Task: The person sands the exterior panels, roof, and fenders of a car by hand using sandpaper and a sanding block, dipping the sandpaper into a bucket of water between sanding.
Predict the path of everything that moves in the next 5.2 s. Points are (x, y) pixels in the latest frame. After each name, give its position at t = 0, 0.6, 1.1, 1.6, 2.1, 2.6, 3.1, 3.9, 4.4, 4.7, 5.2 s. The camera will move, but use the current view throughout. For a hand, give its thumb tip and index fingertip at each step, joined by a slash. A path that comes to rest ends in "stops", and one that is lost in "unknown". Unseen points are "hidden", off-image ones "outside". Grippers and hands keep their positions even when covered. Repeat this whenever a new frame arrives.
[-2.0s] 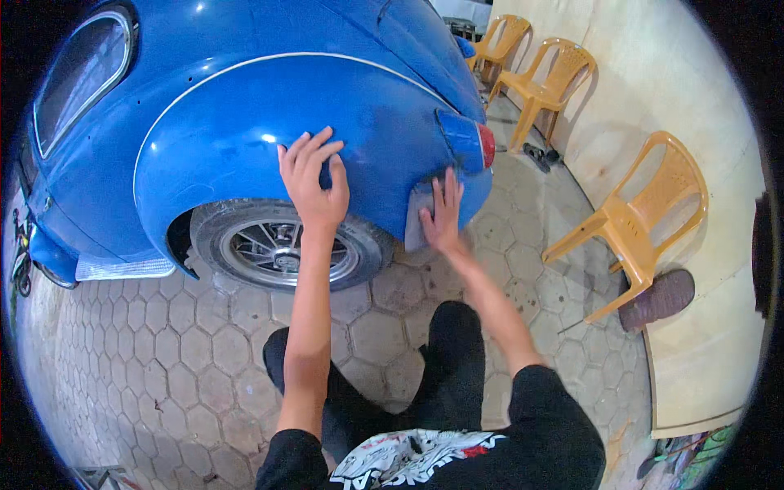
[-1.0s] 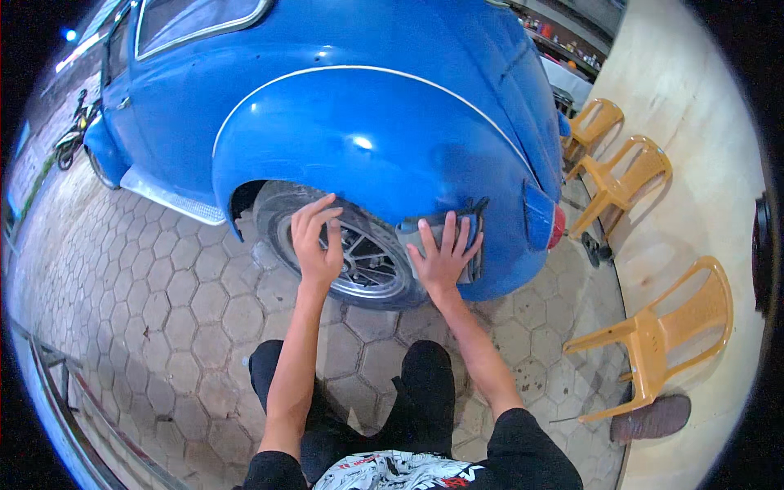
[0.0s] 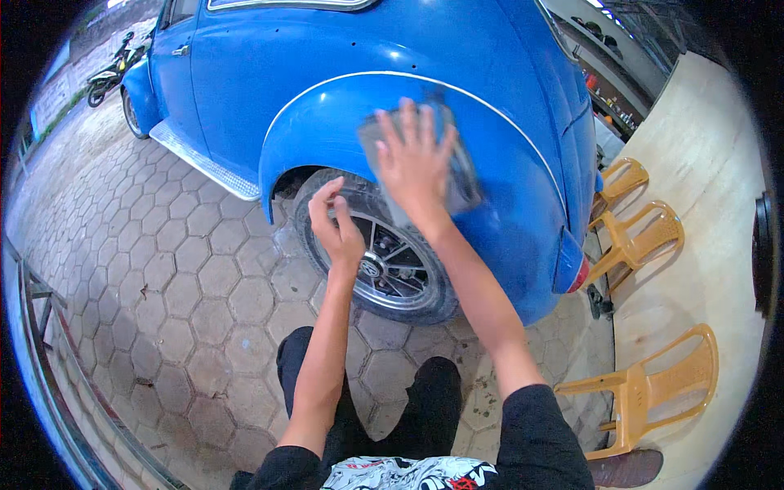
folded grey cloth: (420, 162) (387, 168) (423, 136) (311, 120) (382, 141) (355, 138) (279, 173) (272, 181) (280, 179) (267, 211) (272, 165)
left hand: (338, 200)/(339, 184) (412, 156)/(393, 114) (467, 148)/(457, 120) (331, 118)/(322, 96) (401, 170)/(397, 127) (376, 158)/(367, 122) (290, 162)/(278, 154) (281, 171)/(271, 165) (290, 167)/(279, 159) (267, 194)/(264, 194) (281, 154)/(279, 143)
right hand: (379, 149)/(381, 117) (456, 133)/(462, 106) (503, 191)/(521, 174) (493, 179)/(510, 168) (484, 191)/(498, 177) (440, 151)/(468, 125) (351, 155)/(345, 137) (302, 146)/(288, 132) (302, 152)/(297, 137) (295, 158)/(295, 148) (294, 158)/(289, 144)

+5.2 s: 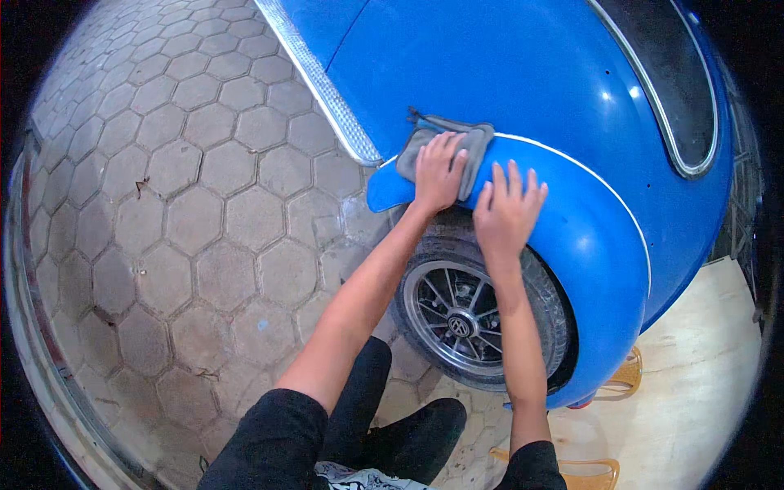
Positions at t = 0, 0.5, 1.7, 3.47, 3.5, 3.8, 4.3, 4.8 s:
folded grey cloth: (443, 156) (382, 191) (602, 217) (581, 392) (576, 390) (603, 356) (604, 301) (618, 311)
left hand: (469, 157)/(466, 138) (392, 179)/(386, 172) (603, 256)/(621, 236) (617, 292)/(635, 280) (617, 294)/(635, 282) (635, 294)/(651, 262) (592, 210)/(593, 205) (622, 296)/(635, 286)
right hand: (493, 188)/(499, 168) (460, 171)/(460, 154) (627, 308)/(645, 297) (596, 367)/(611, 367) (593, 369)/(605, 370) (616, 337)/(628, 336) (596, 270)/(623, 260) (621, 297)/(636, 283)

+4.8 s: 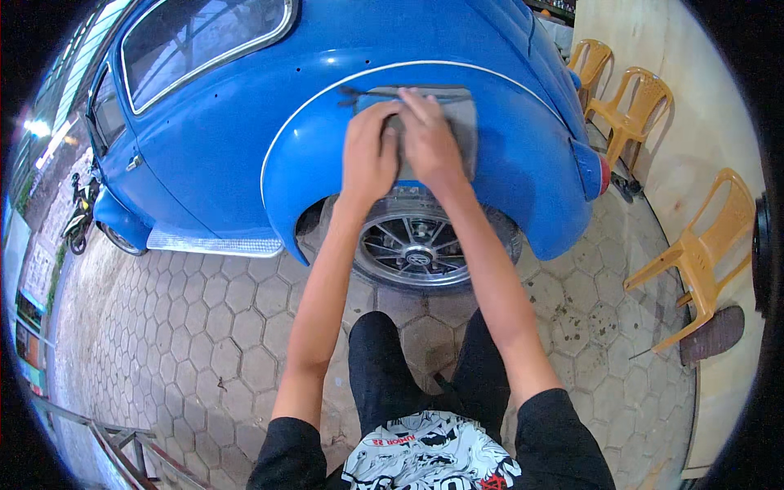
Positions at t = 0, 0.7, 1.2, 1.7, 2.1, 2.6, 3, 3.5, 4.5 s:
folded grey cloth: (416, 132) (455, 125) (456, 164) (592, 176) (592, 109) (522, 61) (511, 34) (512, 33) (484, 20)
left hand: (387, 131)/(388, 108) (446, 121)/(442, 100) (443, 157)/(450, 141) (588, 173)/(588, 150) (583, 112)/(579, 92) (528, 38)/(525, 29) (503, 13)/(502, 7) (523, 31)/(515, 23) (520, 17)/(515, 10)
right hand: (406, 123)/(396, 100) (451, 131)/(468, 111) (474, 177)/(483, 159) (594, 184)/(572, 194) (590, 110)/(581, 116) (515, 62)/(516, 57) (496, 26)/(497, 22) (497, 27)/(496, 20) (478, 11)/(477, 9)

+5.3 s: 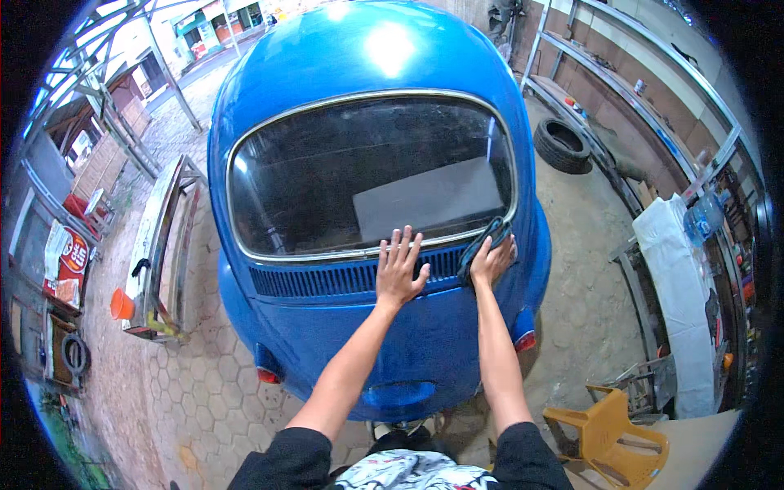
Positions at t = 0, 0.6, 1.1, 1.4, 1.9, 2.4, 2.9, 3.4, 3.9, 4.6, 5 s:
folded grey cloth: (485, 251) (499, 236) (485, 273) (491, 265) (488, 233) (486, 271) (481, 292) (475, 275) (483, 261) (447, 267) (428, 262)
left hand: (426, 266)/(418, 234) (411, 272)/(406, 241) (409, 257)/(392, 233) (414, 258)/(394, 234) (409, 254)/(391, 230) (407, 257)/(389, 234) (411, 256)/(393, 234) (378, 264)/(370, 244) (354, 258)/(314, 247) (335, 265)/(318, 247) (347, 261)/(325, 242)
right hand: (488, 238)/(511, 234) (487, 222)/(509, 204) (463, 272)/(485, 244) (471, 260)/(493, 236) (472, 225)/(486, 202) (467, 267)/(481, 242) (459, 287)/(477, 264) (452, 271)/(467, 248) (456, 254)/(472, 231) (420, 267)/(427, 241) (400, 265)/(405, 237)

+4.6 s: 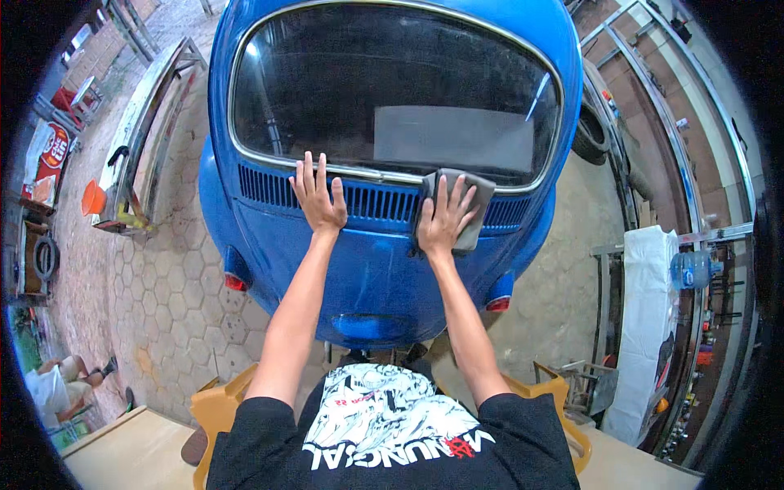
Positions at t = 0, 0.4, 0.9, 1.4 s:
folded grey cloth: (454, 211) (437, 200) (400, 224) (324, 181)
left hand: (338, 178)/(323, 155) (351, 176)/(332, 151) (420, 228)/(424, 206) (352, 177)/(329, 152)
right hand: (427, 202)/(442, 178) (405, 194)/(421, 167) (470, 218)/(455, 197) (426, 198)/(419, 187)

